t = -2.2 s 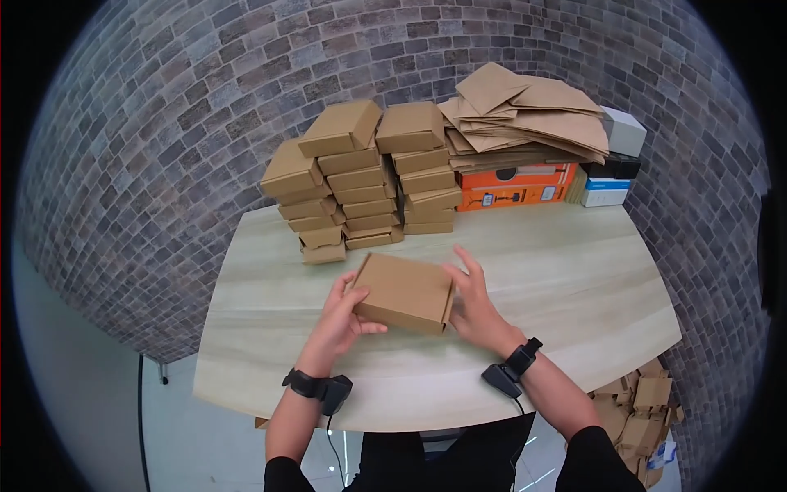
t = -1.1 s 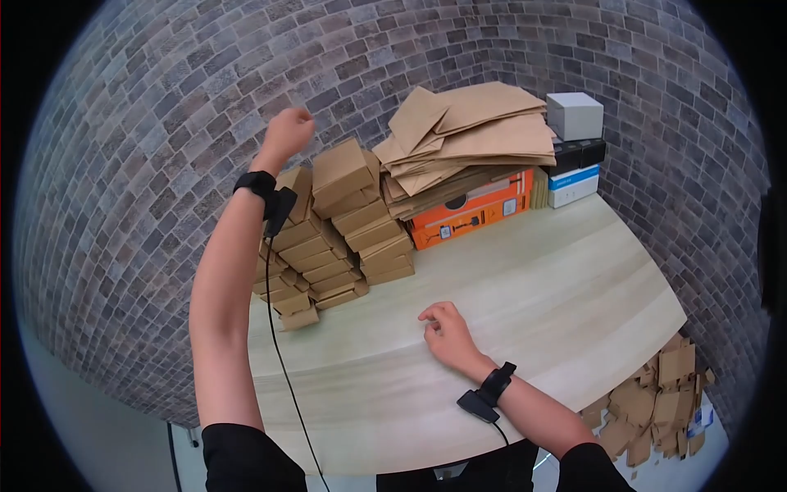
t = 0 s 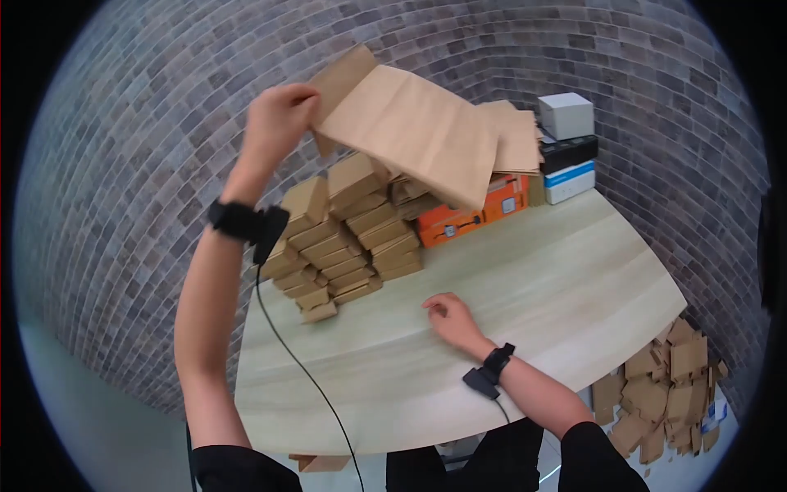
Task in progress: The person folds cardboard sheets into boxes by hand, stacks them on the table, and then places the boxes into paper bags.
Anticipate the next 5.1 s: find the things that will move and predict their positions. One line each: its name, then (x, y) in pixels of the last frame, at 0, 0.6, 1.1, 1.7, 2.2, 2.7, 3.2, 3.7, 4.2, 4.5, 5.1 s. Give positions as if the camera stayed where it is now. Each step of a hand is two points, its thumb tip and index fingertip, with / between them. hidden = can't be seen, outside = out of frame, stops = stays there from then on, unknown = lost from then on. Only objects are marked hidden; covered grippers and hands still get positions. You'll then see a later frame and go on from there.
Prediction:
brown paper bag: (409, 129) (322, 380) (304, 384) (244, 426) (258, 420) (345, 326) (414, 322) (409, 327) (399, 335) (405, 337) (396, 339)
folded cardboard box: (304, 204) (304, 204) (304, 204) (304, 204) (304, 204) (304, 204) (310, 200) (295, 183) (268, 222) stops
folded cardboard box: (278, 258) (278, 258) (278, 258) (278, 258) (278, 258) (278, 258) (278, 258) (278, 258) (278, 258) (279, 250) (282, 233)
left hand: (315, 97)/(315, 94) (257, 413)/(258, 407) (243, 413)/(241, 405) (252, 463)/(240, 452) (268, 457)/(260, 433) (213, 297)/(219, 293) (274, 208)/(261, 209) (297, 197)/(274, 186) (285, 238)/(252, 233) (283, 241)/(250, 234) (272, 242)/(247, 230)
right hand: (433, 310)/(427, 303) (369, 390)/(359, 366) (303, 393)/(303, 388) (254, 485)/(230, 461) (265, 483)/(238, 452) (325, 296)/(330, 305) (393, 274)/(405, 249) (408, 287)/(415, 257) (393, 302)/(400, 269) (392, 301)/(396, 264) (394, 309)/(400, 278)

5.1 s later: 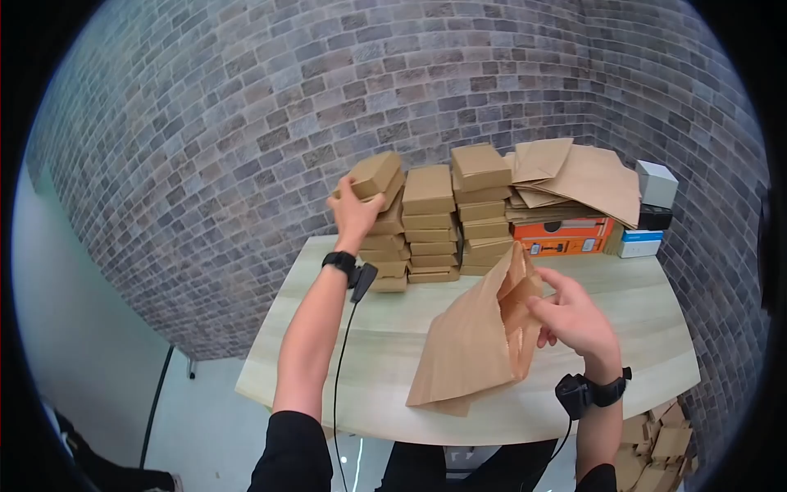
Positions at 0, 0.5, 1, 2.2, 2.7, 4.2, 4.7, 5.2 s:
brown paper bag: (480, 335) (433, 318) (426, 346) (518, 325) (502, 313) (289, 238) stops
folded cardboard box: (371, 173) (257, 119) (298, 302) hidden hidden hidden hidden hidden
folded cardboard box: (387, 193) (308, 168) (316, 327) hidden hidden hidden hidden hidden
brown paper bag: (599, 181) (599, 181) (599, 181) (599, 181) (599, 181) (594, 177) (611, 168) (640, 247)
left hand: (378, 198)/(351, 176) (191, 192)/(225, 152) (247, 308)/(260, 290) (350, 253)/(348, 248) (442, 418)/(433, 371) (278, 296)/(278, 292) (277, 302)/(279, 299) (281, 299)/(282, 299)
right hand: (531, 302)/(530, 276) (456, 250)/(446, 247) (398, 270)/(409, 277) (581, 273)/(572, 285) (467, 416)/(482, 369) (613, 177)/(621, 175) (644, 182)/(639, 185) (664, 204)/(679, 221)

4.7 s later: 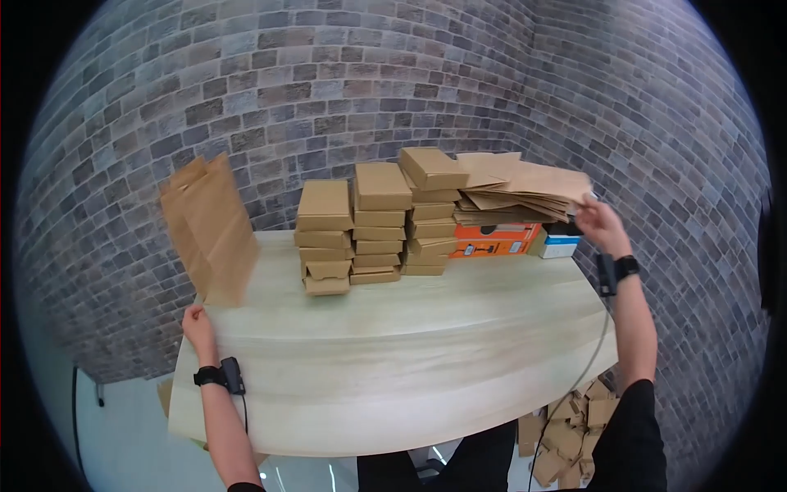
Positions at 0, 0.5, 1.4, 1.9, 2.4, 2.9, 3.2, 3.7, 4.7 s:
pair of folded cardboard boxes: (323, 212) (323, 212) (323, 212) (323, 212) (323, 212) (329, 207) (329, 206) (327, 213) (522, 347)
brown paper bag: (547, 182) (582, 250) (416, 367) (419, 380) (431, 344) (482, 348) (509, 342) (519, 332) (500, 364)
left hand: (198, 311)/(199, 307) (201, 307)/(202, 306) (381, 365)/(395, 367) (436, 390)/(429, 383) (454, 366)/(456, 343) (347, 229)/(323, 199) (352, 225)/(330, 202) (345, 238)/(326, 209) (432, 338)/(407, 284)
right hand: (586, 195)/(580, 198) (631, 212)/(639, 224) (433, 386)/(462, 391) (394, 453)/(423, 459) (505, 380)/(529, 389) (548, 370)/(560, 382) (567, 370)/(574, 361) (575, 361)/(570, 348) (570, 329)/(571, 352)

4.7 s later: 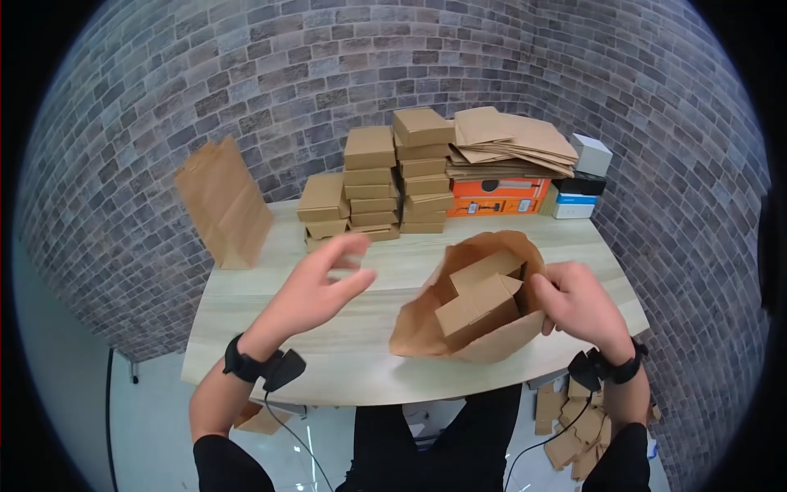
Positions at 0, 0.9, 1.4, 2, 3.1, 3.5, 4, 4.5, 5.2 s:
brown paper bag: (461, 314) (392, 243) (349, 257) (254, 251) (244, 226) (258, 208) (255, 198) stops
folded cardboard box: (323, 197) (323, 197) (323, 197) (323, 197) (310, 186) (313, 190) (308, 194) (323, 194) (322, 198)
left hand: (372, 274)/(358, 226) (270, 214)/(272, 216) (290, 323)/(266, 268) (248, 329)/(247, 312) (228, 281)/(229, 281) (241, 270)/(240, 269) (286, 220)/(284, 219) (315, 199)/(313, 208) (312, 207)/(307, 212)
right hand: (540, 278)/(544, 307) (518, 183)/(530, 210) (434, 328)/(439, 274) (280, 333)/(281, 287) (302, 215)/(295, 206) (318, 217)/(310, 206) (339, 219)/(334, 213) (543, 138)/(545, 144) (561, 148)/(571, 150)

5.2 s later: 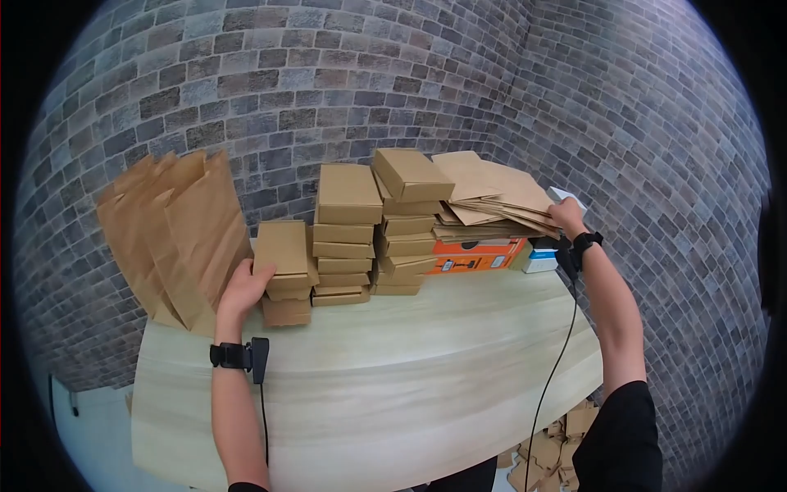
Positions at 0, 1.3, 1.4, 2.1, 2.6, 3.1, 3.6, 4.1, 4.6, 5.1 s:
brown paper bag: (519, 189) (598, 216) (599, 238) (436, 372) (413, 381) (419, 401) (407, 415) (407, 401) (409, 418) (428, 411)
left hand: (271, 265)/(263, 268) (276, 248)/(265, 236) (294, 253)/(293, 239) (446, 426)/(460, 401) (436, 451)/(449, 431) (423, 439)/(436, 415) (428, 439)/(441, 415) (440, 446)/(451, 425) (471, 445)/(482, 427) (468, 452)/(479, 435)
right hand: (549, 208)/(556, 210) (660, 164)/(657, 144) (668, 197)/(671, 175) (427, 487)/(420, 484) outside/(362, 486) outside/(368, 488) outside outside/(414, 491) (514, 403)/(519, 372) (533, 380)/(546, 379)

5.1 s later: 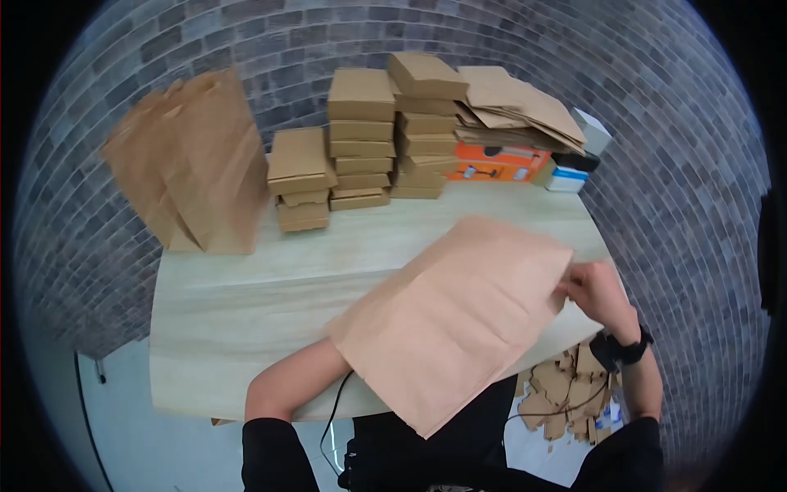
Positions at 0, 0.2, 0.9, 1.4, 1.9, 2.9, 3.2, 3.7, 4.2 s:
brown paper bag: (449, 320) (443, 317) (459, 273) (504, 248) (535, 250) (545, 247) (540, 268) stops
folded cardboard box: (299, 159) (299, 159) (299, 159) (299, 159) (300, 157) (284, 193) (308, 266) (364, 333) (317, 311)
folded cardboard box: (304, 197) (304, 197) (304, 197) (304, 197) (311, 194) (327, 213) (340, 285) (392, 356) (405, 355)
left hand: (488, 367)/(500, 349) (460, 353)/(469, 334) (474, 340)/(484, 320) (471, 335)/(481, 314) (303, 195)/(275, 149) (251, 242)/(255, 189) (311, 337)/(298, 284) (375, 400)/(362, 324) (342, 369)/(323, 314)
right hand: (558, 289)/(571, 291) (560, 309)/(571, 301) (347, 345)/(337, 271) (458, 267)/(458, 237) (502, 277)/(506, 263) (500, 291)/(508, 257) (430, 331)/(424, 299) (411, 355)/(428, 296) (448, 343)/(446, 302)

